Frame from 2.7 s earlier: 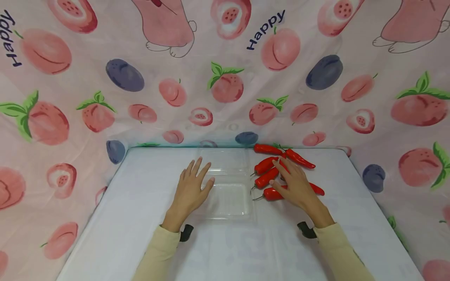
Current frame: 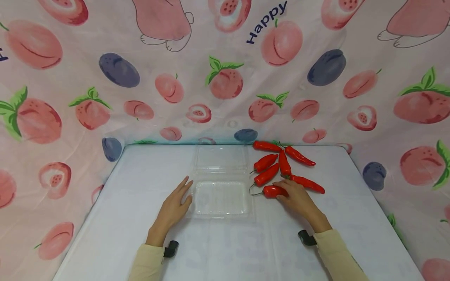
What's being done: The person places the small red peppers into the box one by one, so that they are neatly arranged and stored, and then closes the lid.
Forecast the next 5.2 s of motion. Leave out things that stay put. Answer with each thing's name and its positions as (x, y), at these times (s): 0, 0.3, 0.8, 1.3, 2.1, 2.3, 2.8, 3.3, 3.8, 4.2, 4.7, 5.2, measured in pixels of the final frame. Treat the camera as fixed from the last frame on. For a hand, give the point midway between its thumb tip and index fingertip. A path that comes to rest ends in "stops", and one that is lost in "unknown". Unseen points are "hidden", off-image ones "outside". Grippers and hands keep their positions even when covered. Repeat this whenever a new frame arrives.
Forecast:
red chili pepper: (278, 191) (279, 192) (283, 189) (281, 186) (282, 183) (279, 183) (272, 182) (261, 182) (251, 181) (242, 183) (233, 186) (228, 192)
right hand: (276, 191) (277, 191) (280, 189) (279, 186) (280, 182) (277, 182) (268, 182) (258, 180) (248, 180) (239, 182) (230, 185) (225, 191)

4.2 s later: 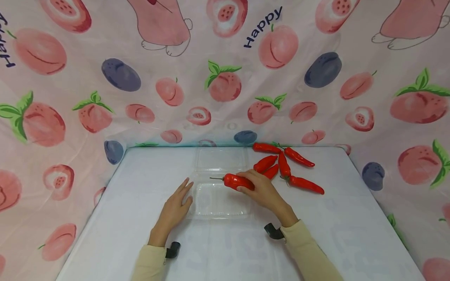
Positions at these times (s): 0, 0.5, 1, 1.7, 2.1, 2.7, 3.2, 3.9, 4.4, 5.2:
red chili pepper: (241, 183) (233, 187) (227, 193) (225, 198) (224, 203) (224, 208) stops
right hand: (239, 182) (230, 186) (225, 191) (222, 197) (221, 201) (222, 206) (222, 199) (236, 189) (245, 186) (262, 179)

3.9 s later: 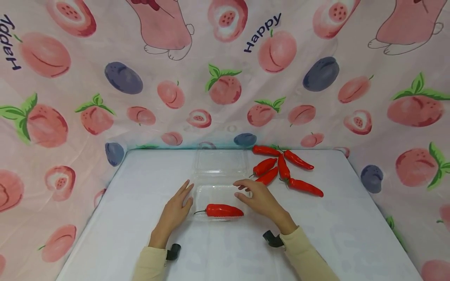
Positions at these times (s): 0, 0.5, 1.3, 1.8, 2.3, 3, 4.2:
right hand: (236, 191) (245, 188) (261, 180) (274, 177) (284, 176) (294, 176) (298, 181)

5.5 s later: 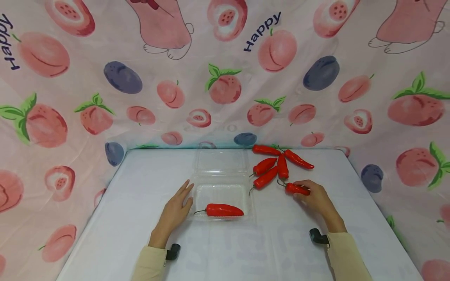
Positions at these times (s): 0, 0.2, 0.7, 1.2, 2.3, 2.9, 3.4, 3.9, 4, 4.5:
red chili pepper: (302, 190) (302, 190) (300, 186) (295, 186) (278, 184) (271, 183) (264, 183) (257, 183) (255, 183) (244, 186)
right hand: (295, 189) (295, 188) (294, 185) (289, 184) (271, 182) (265, 181) (258, 182) (251, 181) (249, 181) (238, 184)

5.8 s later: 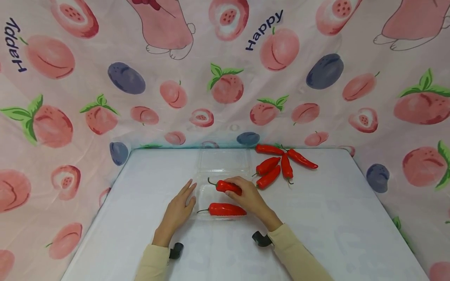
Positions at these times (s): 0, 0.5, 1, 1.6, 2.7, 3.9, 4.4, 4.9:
red chili pepper: (232, 188) (231, 192) (230, 196) stops
right hand: (226, 188) (226, 191) (225, 194) (225, 196) (226, 195) (228, 185) (231, 181) (238, 178)

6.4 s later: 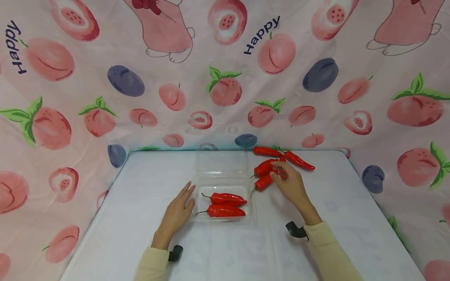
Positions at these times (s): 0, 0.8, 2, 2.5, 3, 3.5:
right hand: (272, 169) (293, 163) (302, 158) (300, 158) stops

